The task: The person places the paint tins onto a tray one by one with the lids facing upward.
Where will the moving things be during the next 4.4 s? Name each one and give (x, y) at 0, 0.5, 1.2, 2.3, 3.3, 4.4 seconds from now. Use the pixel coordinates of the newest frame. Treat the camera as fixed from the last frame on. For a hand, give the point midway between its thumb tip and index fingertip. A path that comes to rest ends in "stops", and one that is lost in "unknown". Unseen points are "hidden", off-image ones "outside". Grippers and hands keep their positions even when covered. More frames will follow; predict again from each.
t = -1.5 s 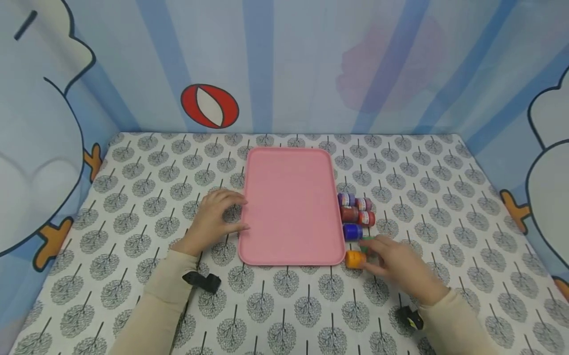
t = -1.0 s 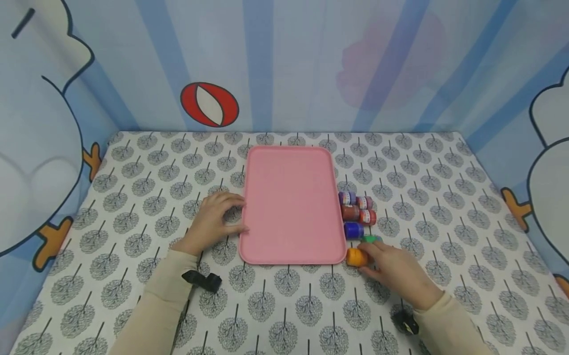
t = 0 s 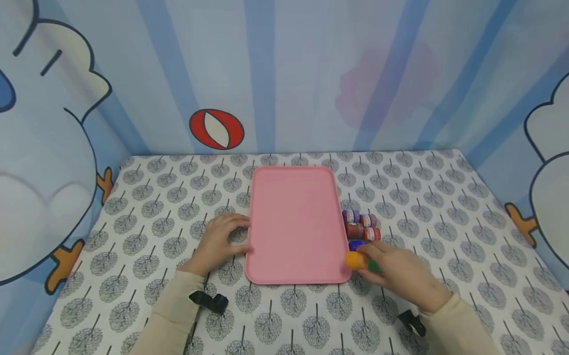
orange paint tin: (355, 260) (336, 256) (312, 260) stops
right hand: (351, 255) (332, 251) (313, 254) (308, 249) (339, 236) (369, 256)

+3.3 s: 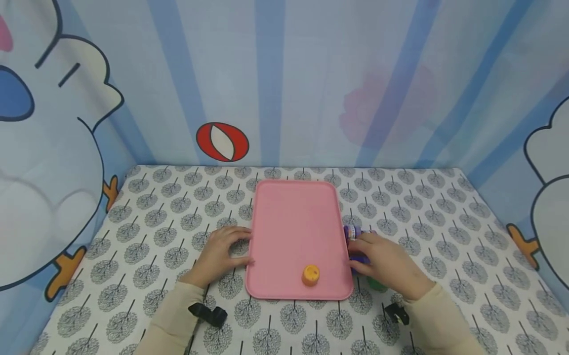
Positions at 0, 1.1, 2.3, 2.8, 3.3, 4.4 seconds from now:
green paint tin: (377, 283) (379, 280) (379, 280) (374, 274) (359, 265) (316, 256)
right hand: (341, 250) (371, 272) (372, 272) (364, 265) (349, 254) (314, 249)

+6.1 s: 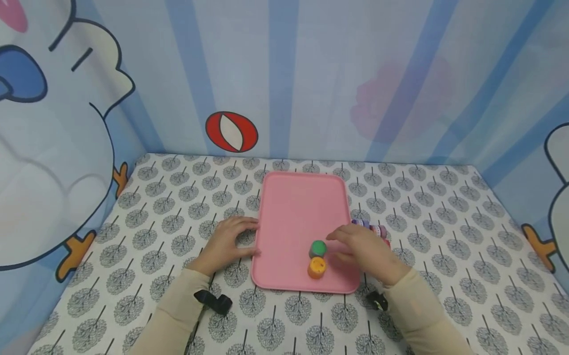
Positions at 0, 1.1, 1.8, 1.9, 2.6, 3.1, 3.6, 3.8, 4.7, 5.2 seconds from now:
blue paint tin: (365, 259) (365, 259) (365, 259) (365, 259) (366, 259) (367, 261) (366, 257) (365, 254) (343, 238) (327, 233)
right hand: (326, 240) (352, 244) (363, 251) (363, 252) (363, 254) (364, 256) (360, 250) (357, 246) (338, 234) (323, 229)

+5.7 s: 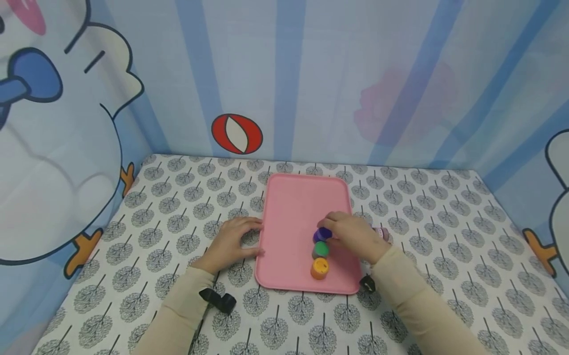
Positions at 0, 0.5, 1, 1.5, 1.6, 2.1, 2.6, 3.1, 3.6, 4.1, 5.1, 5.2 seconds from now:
right hand: (319, 230) (317, 231) (319, 230) (327, 225) (329, 224) (341, 224) (356, 229) (370, 236) (379, 240) stops

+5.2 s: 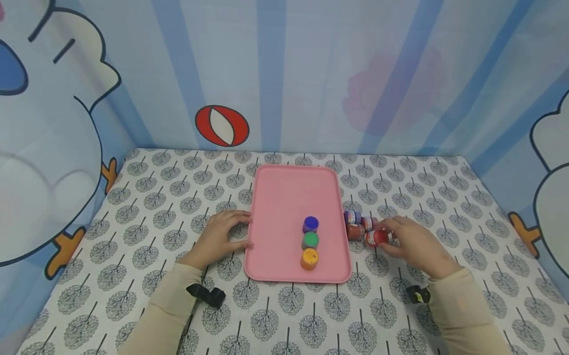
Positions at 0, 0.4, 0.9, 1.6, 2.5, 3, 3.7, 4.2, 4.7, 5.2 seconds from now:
bright red paint tin: (377, 238) (373, 236) (358, 244) (339, 255) (332, 260) stops
right hand: (370, 233) (365, 231) (347, 238) (333, 250) (326, 255) (329, 246) (342, 232) (355, 222) (363, 219) (364, 221)

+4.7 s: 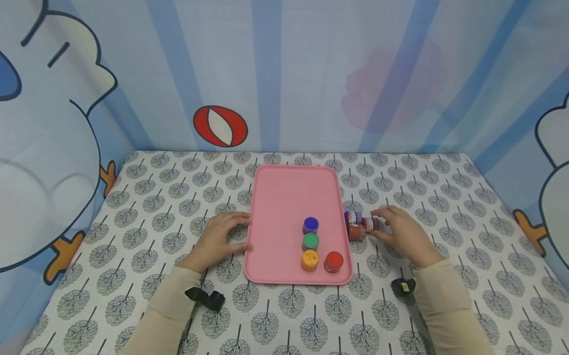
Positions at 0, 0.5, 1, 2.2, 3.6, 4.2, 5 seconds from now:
dark crimson paint tin: (371, 224) (371, 225) (372, 226) (374, 223) (338, 240) stops
right hand: (364, 219) (365, 221) (367, 225) (365, 217) (332, 236) (330, 238) (334, 235)

